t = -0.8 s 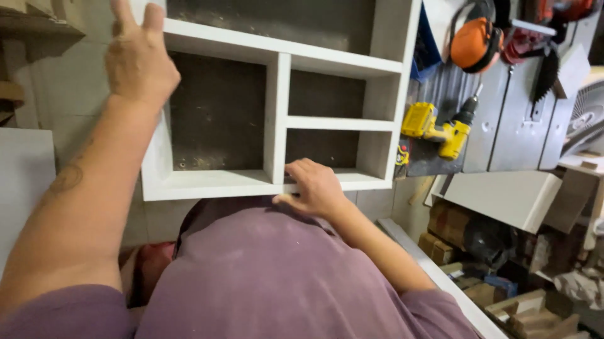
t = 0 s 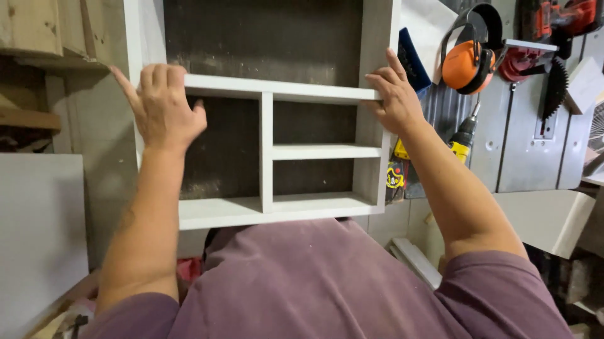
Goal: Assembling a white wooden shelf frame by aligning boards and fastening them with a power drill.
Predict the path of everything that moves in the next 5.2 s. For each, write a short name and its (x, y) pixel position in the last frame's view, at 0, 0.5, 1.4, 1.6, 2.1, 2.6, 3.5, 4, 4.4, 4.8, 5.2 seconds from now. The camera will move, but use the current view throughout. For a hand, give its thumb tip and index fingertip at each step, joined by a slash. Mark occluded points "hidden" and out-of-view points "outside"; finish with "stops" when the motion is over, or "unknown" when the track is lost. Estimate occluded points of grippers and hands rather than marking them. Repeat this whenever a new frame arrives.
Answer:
white wooden shelf frame: (267, 108) (268, 109) (267, 115) (268, 115) (268, 114) (268, 116) (267, 127) (266, 126) (263, 121) (266, 116) (268, 111)
left hand: (194, 101)/(181, 79) (188, 98)/(179, 84) (207, 96)/(187, 91) (212, 93)/(188, 91) (211, 96)/(186, 92) (207, 96)/(185, 92) (207, 232)/(134, 192) (205, 225)/(195, 216) (233, 225)/(230, 211) (248, 216)/(250, 209) (244, 219)/(245, 214)
right hand: (361, 102)/(366, 75) (368, 104)/(373, 72) (370, 102)/(387, 68) (371, 103)/(385, 68) (370, 101)/(386, 69) (370, 102)/(386, 67) (273, 221)/(262, 207) (273, 227)/(269, 224) (272, 217)/(270, 211) (274, 216)/(273, 207) (273, 215)/(275, 206)

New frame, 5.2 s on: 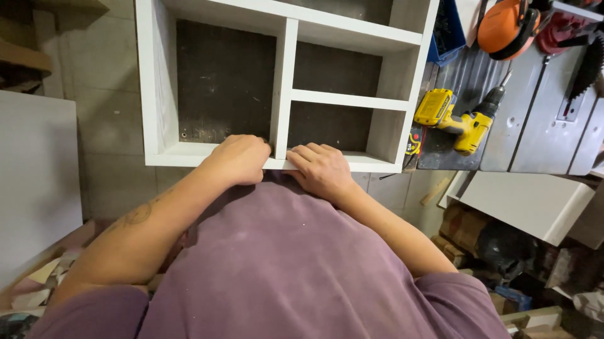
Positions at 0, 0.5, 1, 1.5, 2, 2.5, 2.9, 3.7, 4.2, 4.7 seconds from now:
left hand: (253, 171)/(254, 166) (258, 171)/(256, 159) (280, 90)/(268, 90) (293, 40)/(270, 54) (282, 133)/(272, 129) (288, 177)/(262, 164) (287, 174)/(260, 168) (275, 167)/(261, 169) (265, 169)/(259, 174) (263, 170)/(259, 176)
right hand: (286, 168)/(288, 158) (288, 172)/(297, 158) (394, 130)/(424, 106) (377, 134)/(401, 98) (380, 139)/(416, 101) (372, 184)/(399, 99) (375, 182)/(391, 100) (395, 149)/(393, 99) (408, 98)/(410, 103) (414, 100)/(409, 106)

